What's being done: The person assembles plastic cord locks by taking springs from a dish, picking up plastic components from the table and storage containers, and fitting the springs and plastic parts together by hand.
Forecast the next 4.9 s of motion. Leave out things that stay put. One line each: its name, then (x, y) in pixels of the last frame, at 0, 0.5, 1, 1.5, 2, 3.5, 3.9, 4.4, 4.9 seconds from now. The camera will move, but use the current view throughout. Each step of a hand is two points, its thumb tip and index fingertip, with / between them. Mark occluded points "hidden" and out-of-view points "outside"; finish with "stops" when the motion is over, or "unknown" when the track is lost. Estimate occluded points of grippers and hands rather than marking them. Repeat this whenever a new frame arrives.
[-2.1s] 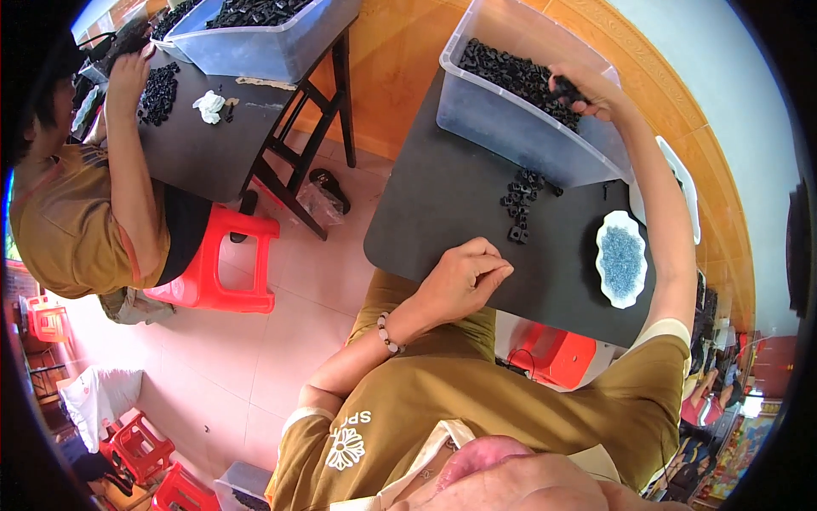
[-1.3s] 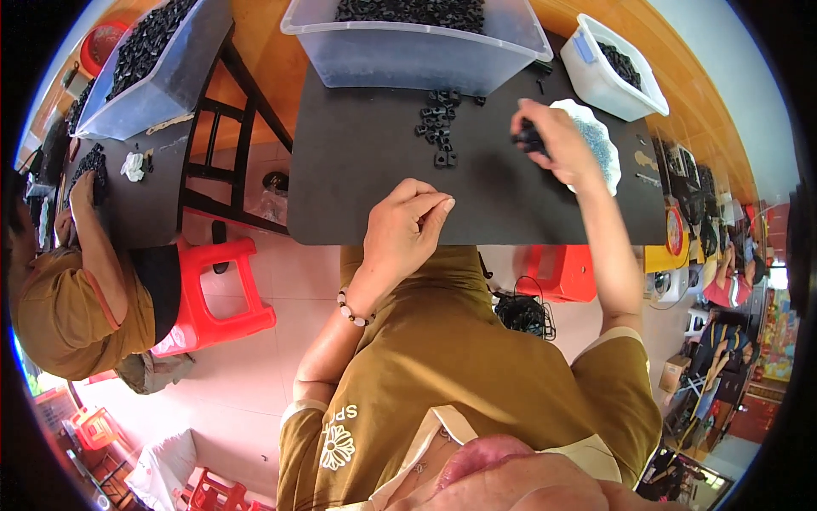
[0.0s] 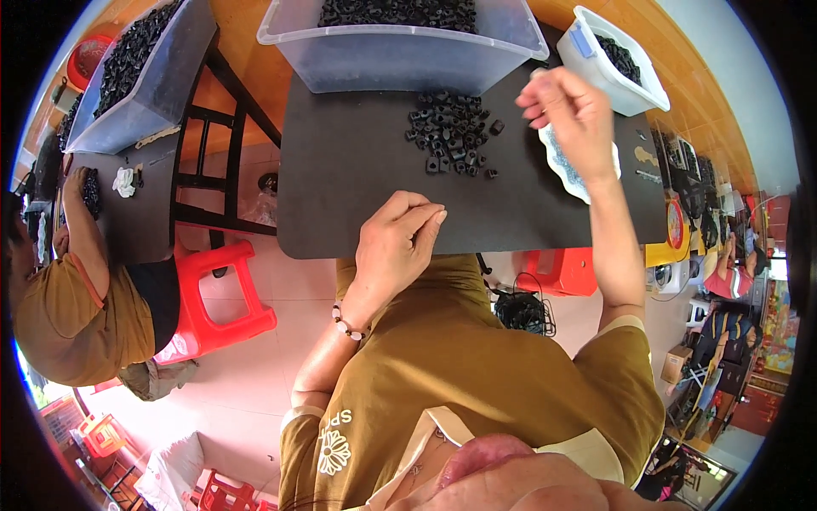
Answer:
handful of black plastic parts: hidden hidden hidden (476, 5) (567, 19) hidden hidden hidden hidden
left hand: (440, 215)/(440, 208) (442, 219)/(440, 211) (443, 221)/(443, 211) (441, 218)/(440, 210) (448, 216)/(446, 208) (496, 235)/(493, 210) (462, 242)/(471, 241) (446, 231)/(453, 234) (456, 226)/(460, 223)
right hand: (536, 76)/(525, 93) (400, 43)/(402, 33) (424, 70)/(432, 70) outside/(451, 0) outside (473, 132)/(450, 107) (483, 141)/(457, 119) (498, 130)/(493, 117) (507, 201)/(515, 189)

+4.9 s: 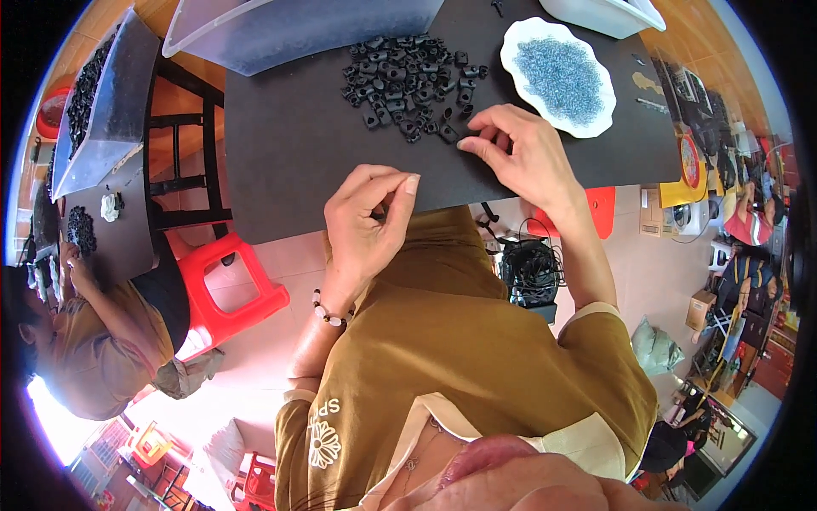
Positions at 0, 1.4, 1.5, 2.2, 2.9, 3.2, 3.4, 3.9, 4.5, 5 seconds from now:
black cord lock plunger: hidden (430, 172) (432, 172) (440, 161) (462, 165) (445, 177) (440, 184) (431, 194) (421, 188) (416, 186)
small metal spring: hidden hidden hidden hidden (483, 148) (449, 169) (442, 179) (434, 190) (426, 186) (421, 184)
black cord lock housing: (483, 72) (483, 72) (483, 72) (483, 72) (483, 72) (483, 72) (483, 72) (483, 72) (479, 68) (477, 112)
left hand: (408, 182)/(413, 177) (428, 182)/(430, 164) (430, 183)/(432, 163) (433, 166)/(444, 153) (447, 170)/(469, 158) (432, 181)/(453, 172) (434, 189)/(445, 173) (435, 203)/(439, 178) (423, 201)/(425, 179) (418, 198)/(419, 171)
right hand: (471, 144)/(480, 129) (511, 117)/(508, 105) (543, 95)/(541, 86) (555, 61)/(552, 62) (500, 131)/(487, 137) (457, 160)/(450, 161) (448, 172)/(445, 168) (439, 188)/(439, 178) (493, 68)/(485, 56) (479, 104)/(477, 101)

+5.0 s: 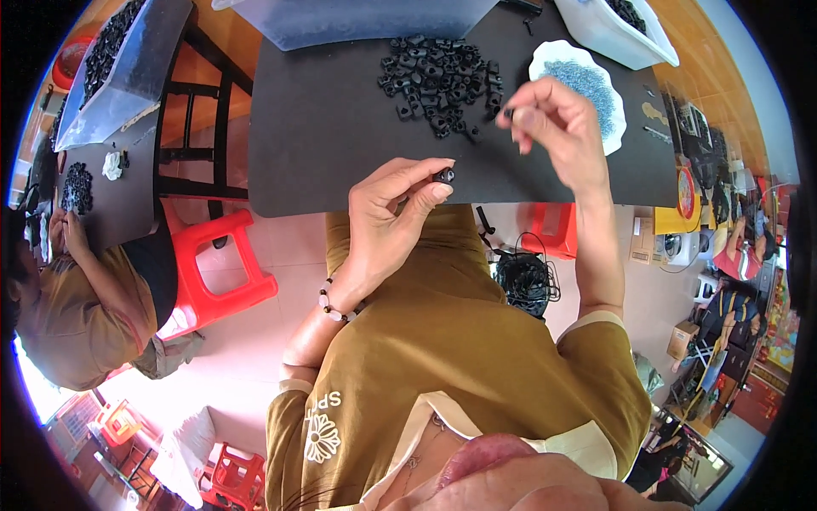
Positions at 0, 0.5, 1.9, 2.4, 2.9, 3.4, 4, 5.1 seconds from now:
black cord lock plunger: (443, 176) (457, 190) (465, 181) (471, 189) hidden hidden hidden hidden
black cord lock housing: (508, 115) (472, 188) (477, 180) (479, 188) hidden hidden hidden hidden
left hand: (445, 188)/(448, 163) (457, 198)/(462, 172) (460, 191)/(466, 165) (465, 200)/(475, 175) (458, 181)/(463, 154) (432, 179)/(439, 170) (439, 174)/(443, 156) (451, 169)/(453, 151)
right hand: (511, 109)/(508, 106) (484, 186)/(482, 184) (506, 158)/(454, 171) (498, 168)/(447, 182) (509, 124)/(507, 132) (589, 14)/(580, 14) (490, 123)/(495, 114) (592, 88)/(592, 87)

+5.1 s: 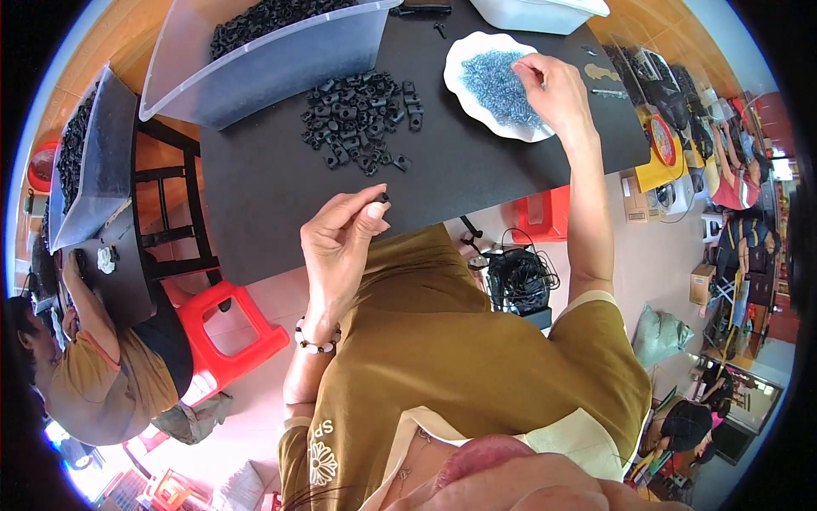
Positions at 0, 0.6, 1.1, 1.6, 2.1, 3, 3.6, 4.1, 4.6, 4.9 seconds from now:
black cord lock plunger: (383, 198) (406, 183) (400, 195) (394, 224) (372, 220) (383, 226) (387, 234) (402, 243) (389, 230) (384, 229)
small metal spring: hidden (435, 144) (398, 192) (398, 220) (376, 215) hidden hidden hidden hidden hidden
black cord lock housing: hidden hidden hidden hidden hidden (397, 223) (400, 229) (408, 237) (395, 227) (394, 224)
left hand: (382, 205)/(383, 187) (395, 191)/(402, 173) (388, 205)/(397, 187) (392, 234)/(399, 211) (370, 229)/(374, 207) (389, 236)/(382, 210) (391, 241)/(386, 219) (388, 253)/(395, 232) (379, 239)/(384, 220) (389, 235)/(381, 215)
right hand: (520, 71)/(521, 70) (450, 135)/(430, 139) (413, 190)/(397, 185) (416, 174)/(411, 167) (397, 157)/(401, 146) (402, 226)/(411, 221) (407, 230)/(417, 227) (410, 239)/(424, 237) (395, 231)/(409, 228) (404, 199)/(386, 215)

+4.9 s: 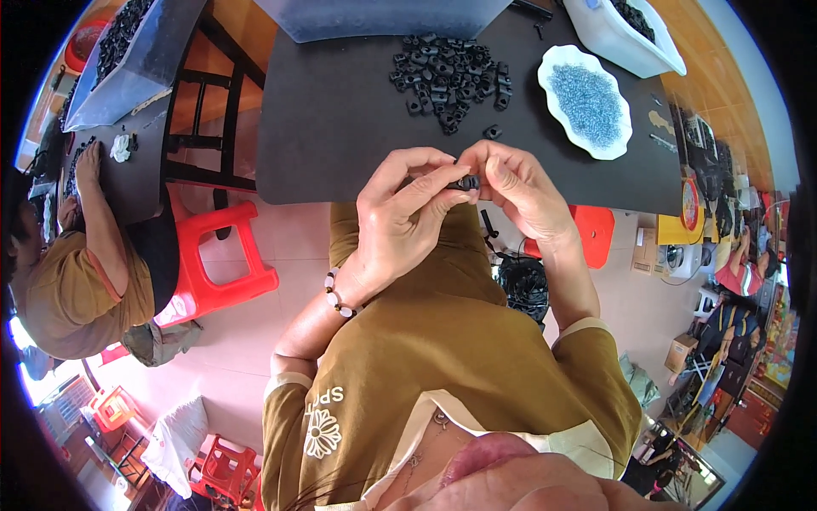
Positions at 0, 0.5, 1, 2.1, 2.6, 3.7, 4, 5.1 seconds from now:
black cord lock plunger: hidden hidden hidden (456, 127) (451, 161) (450, 150) (459, 150) (453, 163)
left hand: (458, 192)/(461, 169) (461, 201)/(469, 175) (471, 175)/(480, 148) (449, 136)/(452, 127) (445, 138)/(450, 143) (443, 150)/(447, 146) (448, 148)/(455, 144) (444, 158)/(450, 153)
right hand: (493, 160)/(461, 173) (489, 170)/(438, 182) (499, 147)/(498, 157) (485, 105)/(486, 91) (578, 82)/(579, 72) (587, 74)/(587, 75) (593, 78)/(590, 79) (595, 100)/(596, 93)

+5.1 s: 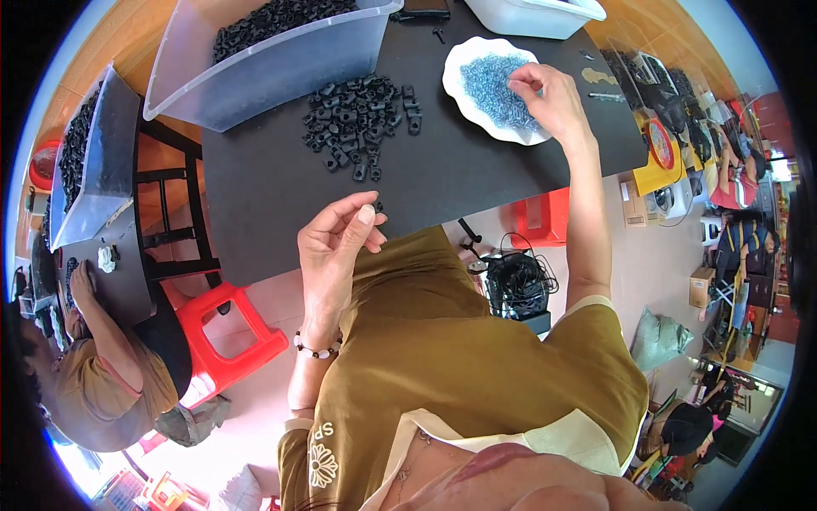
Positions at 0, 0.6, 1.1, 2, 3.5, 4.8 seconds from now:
black cord lock plunger: (378, 207) (391, 199) (387, 211) (389, 225) (368, 230) (372, 224)
small metal spring: hidden hidden (390, 204) (391, 223) (371, 226) (380, 220)
black cord lock housing: hidden (372, 175) (372, 175) (372, 175) (373, 175) (391, 210)
left hand: (366, 207)/(374, 197) (380, 208)/(389, 192) (380, 216)/(387, 199) (376, 227)/(386, 210) (366, 239)/(371, 220) (379, 235)/(372, 208)
right hand: (516, 84)/(516, 77) (488, 102)/(486, 98) (405, 202)/(401, 193) (399, 227)/(397, 216) (393, 178)/(391, 168) (398, 209)/(398, 197)

